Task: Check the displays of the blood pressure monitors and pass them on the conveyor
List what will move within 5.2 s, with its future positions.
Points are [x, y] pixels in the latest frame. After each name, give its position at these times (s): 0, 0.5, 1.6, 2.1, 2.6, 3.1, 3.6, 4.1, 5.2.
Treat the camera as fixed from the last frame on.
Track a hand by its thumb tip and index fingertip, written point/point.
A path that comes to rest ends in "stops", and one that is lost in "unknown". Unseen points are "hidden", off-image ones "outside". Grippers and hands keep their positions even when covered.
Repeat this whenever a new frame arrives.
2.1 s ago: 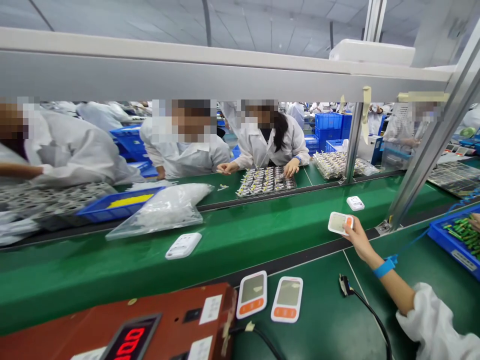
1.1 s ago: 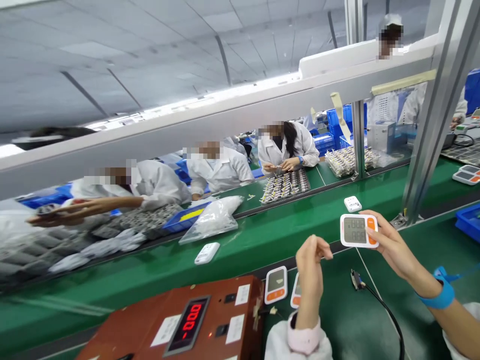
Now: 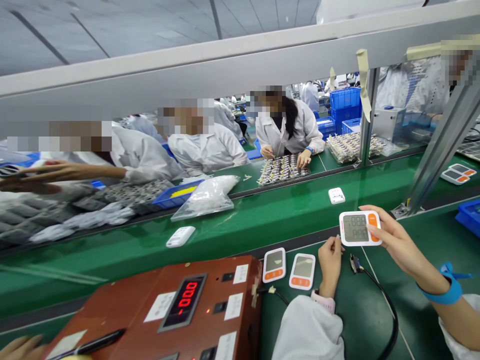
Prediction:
white blood pressure monitor with orange buttons: [360, 228] [365, 222] hidden outside hidden hidden hidden hidden hidden

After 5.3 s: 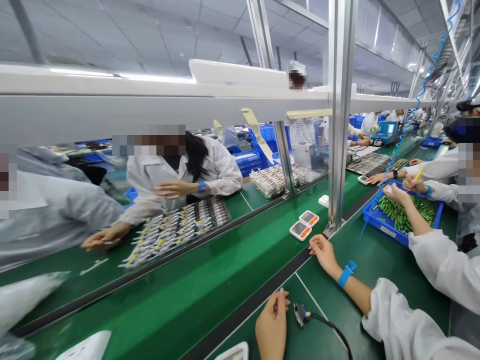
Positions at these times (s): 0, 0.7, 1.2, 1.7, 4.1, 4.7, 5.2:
white blood pressure monitor with orange buttons: [300, 230] [285, 239] [279, 241] [285, 241] hidden hidden hidden
white blood pressure monitor with orange buttons: [309, 218] [309, 218] [309, 218] [309, 218] [309, 218] [309, 218] [204, 304]
right hand: [312, 241]/[311, 242] [287, 244]/[289, 228] [284, 238]/[283, 231] [291, 237]/[285, 228] [391, 220]/[388, 221] [222, 287]/[231, 282] [208, 303]/[223, 297]

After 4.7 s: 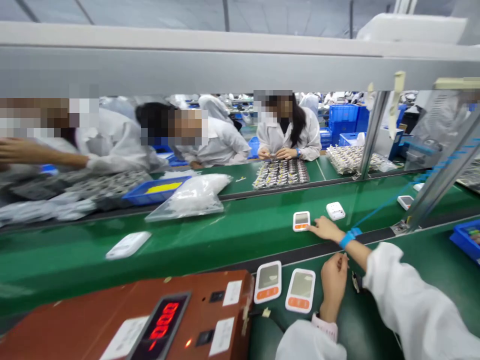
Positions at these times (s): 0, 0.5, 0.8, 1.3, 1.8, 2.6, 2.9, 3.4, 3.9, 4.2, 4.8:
white blood pressure monitor with orange buttons: [301, 221] [306, 227] [364, 234] outside [423, 222] [405, 227] [401, 227] [436, 227] outside outside hidden
white blood pressure monitor with orange buttons: [407, 202] [407, 202] [407, 202] [407, 202] [407, 202] [407, 202] [407, 202] [407, 202] [407, 202] [407, 202] [333, 219]
right hand: [306, 224]/[309, 224] [294, 229]/[304, 231] [331, 222]/[328, 225] [396, 220]/[381, 212] [392, 225]/[382, 213] [392, 226]/[381, 215] [391, 226]/[382, 216] [438, 224]/[427, 213] outside outside [328, 219]/[335, 219]

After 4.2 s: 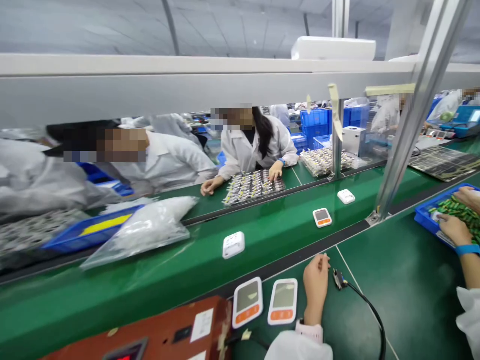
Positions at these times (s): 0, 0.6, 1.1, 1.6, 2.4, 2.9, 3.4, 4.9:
white blood pressure monitor with orange buttons: [323, 217] [304, 225] [286, 233] hidden hidden hidden hidden hidden
right hand: [443, 219]/[440, 218] [307, 224]/[313, 222] [305, 228]/[307, 220] [342, 226]/[333, 217] [346, 226]/[338, 216] stops

